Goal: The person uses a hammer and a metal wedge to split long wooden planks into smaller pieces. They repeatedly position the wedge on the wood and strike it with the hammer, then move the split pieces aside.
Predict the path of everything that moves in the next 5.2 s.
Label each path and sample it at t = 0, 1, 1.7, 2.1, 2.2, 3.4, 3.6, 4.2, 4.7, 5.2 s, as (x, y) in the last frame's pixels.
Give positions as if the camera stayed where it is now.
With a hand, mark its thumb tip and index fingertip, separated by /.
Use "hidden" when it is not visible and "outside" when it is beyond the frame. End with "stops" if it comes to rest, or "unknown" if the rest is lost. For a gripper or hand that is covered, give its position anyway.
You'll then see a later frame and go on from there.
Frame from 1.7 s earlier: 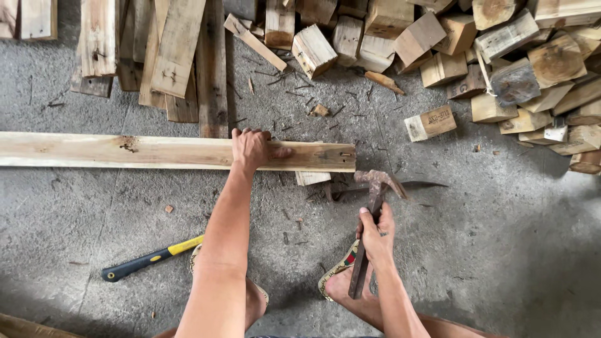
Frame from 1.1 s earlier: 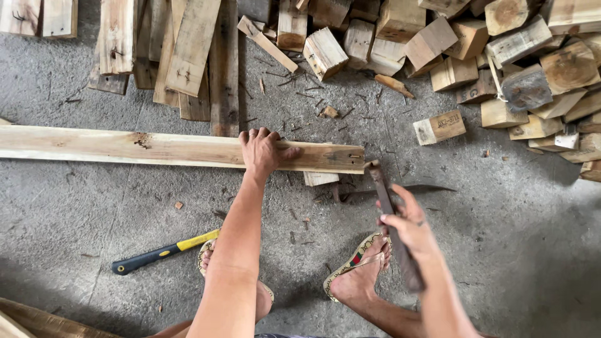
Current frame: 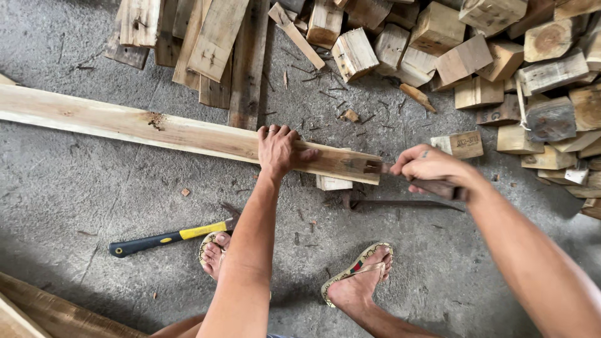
long pale wooden plank with a knot: (155, 129) (156, 130) (156, 130) (131, 143) (130, 146) (164, 151) stops
rusty all-metal claw hammer: (419, 180) (440, 246) (366, 265) (358, 268) (356, 268) (359, 269) (365, 272) (399, 256) (398, 248) (395, 231)
claw hammer with yellow and black handle: (178, 236) (178, 236) (178, 236) (178, 236) (178, 236) (186, 195) (275, 135) (368, 131) (368, 149) (416, 165)
left hand: (320, 155)/(296, 141) (342, 156)/(348, 149) (331, 131)/(315, 101) (274, 160)/(281, 143) (266, 165)/(277, 147) (204, 199)/(210, 195) (283, 148)/(277, 150) (353, 143)/(353, 139) (348, 153)/(354, 154) (436, 174)/(443, 176)
right hand: (409, 177)/(399, 175) (438, 264)/(452, 222) (359, 267)/(378, 241) (348, 267)/(365, 244) (346, 263)/(362, 246) (348, 257)/(364, 250) (353, 254)/(364, 246) (373, 265)/(370, 243) (368, 250)/(367, 232) (368, 225)/(371, 212)

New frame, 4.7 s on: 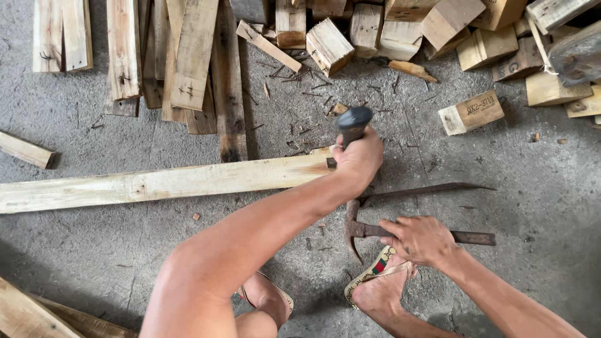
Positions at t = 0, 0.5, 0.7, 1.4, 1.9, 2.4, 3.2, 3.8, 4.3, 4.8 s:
rusty all-metal claw hammer: (416, 235) (408, 218) (404, 216) (424, 225) (416, 224) (438, 180) (390, 249) (370, 231) (344, 226) (379, 239)
claw hammer with yellow and black handle: (351, 139) (394, 149) (376, 154) (375, 164) (381, 158) (380, 162) (361, 142) (379, 173) (373, 179) (281, 225)
left hand: (334, 146)/(340, 146) (423, 151)/(430, 153) (424, 146)/(413, 145) (435, 165)/(417, 169) (441, 156)/(420, 164) (441, 165)/(421, 166) (385, 102)/(381, 124) (371, 134)/(362, 151) (369, 138)/(359, 148) (301, 168)/(298, 184)
right hand: (382, 242)/(381, 223) (376, 216)/(380, 201) (373, 217)/(374, 197) (398, 246)/(382, 221) (391, 252)/(384, 232) (397, 192)/(397, 181) (410, 236)/(397, 233) (380, 215)/(374, 219) (344, 206)/(342, 211) (376, 218)/(375, 228)

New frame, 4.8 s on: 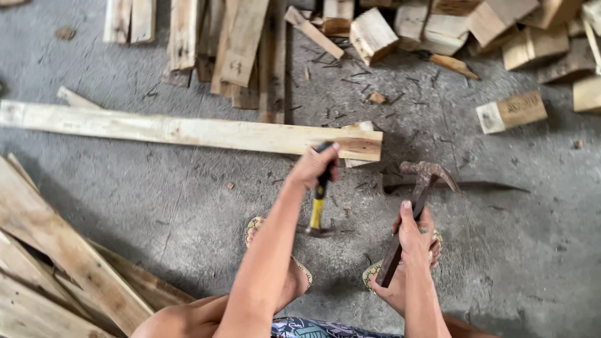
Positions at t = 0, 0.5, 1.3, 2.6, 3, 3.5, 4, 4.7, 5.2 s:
long pale wooden plank with a knot: (160, 129) (175, 128) (157, 139) (157, 138) (157, 137) (158, 137) stops
rusty all-metal claw hammer: (407, 222) (403, 223) (401, 227) (389, 171) (390, 169) (398, 172) (399, 160) (389, 172) (396, 156)
claw hammer with yellow and black handle: (320, 191) (317, 218) stops
left hand: (340, 144)/(335, 160) (310, 168)/(310, 135) (291, 169)/(306, 121) (297, 167)/(306, 121) (299, 163)/(307, 120) (298, 162)/(306, 120) (299, 164)/(308, 117) (297, 144)/(310, 115) (299, 148)/(310, 116)
right hand: (405, 202)/(403, 211) (400, 207)/(399, 214) (401, 207)/(397, 206) (374, 171)/(386, 171) (379, 167)/(386, 161) (383, 169)/(396, 171) (384, 156)/(396, 154) (375, 156)/(379, 163) (380, 158)/(385, 138)

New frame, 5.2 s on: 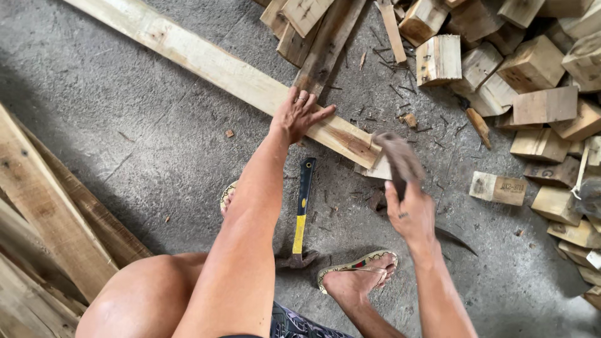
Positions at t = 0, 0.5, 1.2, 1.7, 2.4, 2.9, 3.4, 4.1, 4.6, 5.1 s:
long pale wooden plank with a knot: (159, 34) (160, 33) (161, 34) (161, 34) (160, 34) (154, 3) (190, 19) (214, 41) stops
rusty all-metal claw hammer: (407, 192) (401, 175) (413, 175) (431, 175) (397, 199) (376, 247) (390, 237) (431, 185) (445, 198) (437, 193)
left hand: (305, 132)/(335, 106) (304, 137)/(335, 104) (306, 130)/(335, 105) (303, 134)/(335, 106) (302, 130)/(333, 106) (315, 123)/(317, 111) (349, 118)/(334, 96) (352, 121)/(359, 103) stops
right hand: (391, 187)/(403, 170) (389, 172)/(402, 171) (397, 161)/(406, 167) (423, 161)/(421, 169) (400, 182)/(390, 186) (372, 230)/(374, 231) (401, 236)/(384, 223) (440, 204)/(420, 171) (446, 214)/(435, 181) (441, 213)/(430, 179)

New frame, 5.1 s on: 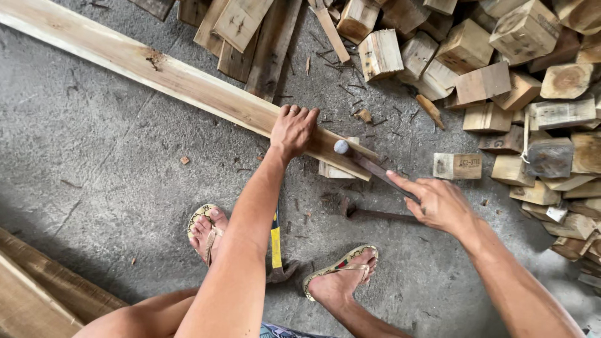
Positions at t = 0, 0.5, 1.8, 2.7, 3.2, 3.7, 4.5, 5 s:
long pale wooden plank with a knot: (153, 69) (153, 68) (148, 69) (172, 84) (159, 79) (169, 85) (181, 92) (178, 92)
rusty all-metal claw hammer: (398, 183) (397, 184) (377, 157) (407, 177) (375, 165) (393, 170) (370, 173) hidden
left hand: (309, 125)/(314, 109) (310, 128)/(314, 114) (298, 124)/(307, 98) (269, 96)/(260, 110) (265, 94)/(259, 105) (270, 91)/(265, 102) (256, 92)/(248, 80) (194, 85)/(182, 77)
right hand: (406, 201)/(390, 171) (413, 202)/(390, 172) (411, 141)/(418, 162) (460, 177)/(451, 189) (396, 155)/(397, 166) (416, 155)/(412, 166) (440, 181)/(431, 190) unknown

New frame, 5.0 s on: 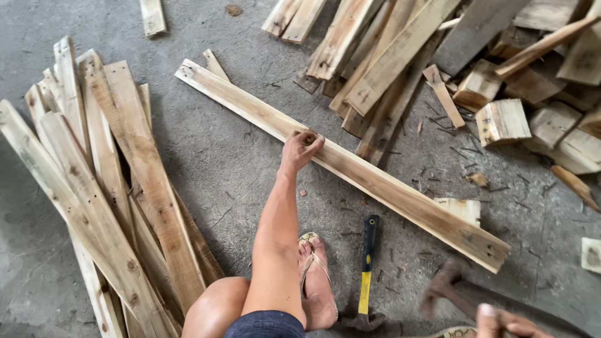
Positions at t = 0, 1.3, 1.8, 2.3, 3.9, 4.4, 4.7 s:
long pale wooden plank with a knot: (306, 143) (426, 221) (422, 219) (421, 217) (418, 212) (417, 50) hidden
rusty all-metal claw hammer: hidden (486, 237) (589, 282) (521, 289) (436, 282) (427, 279) (428, 282)
small pale wooden block with nail stains: (457, 218) (457, 218) (457, 218) (457, 218) (457, 218) (464, 233) (429, 228)
left hand: (318, 139)/(311, 132) (354, 216)/(357, 167) (353, 214)/(355, 167) (352, 212)/(358, 166) (340, 170)/(347, 179) outside unknown

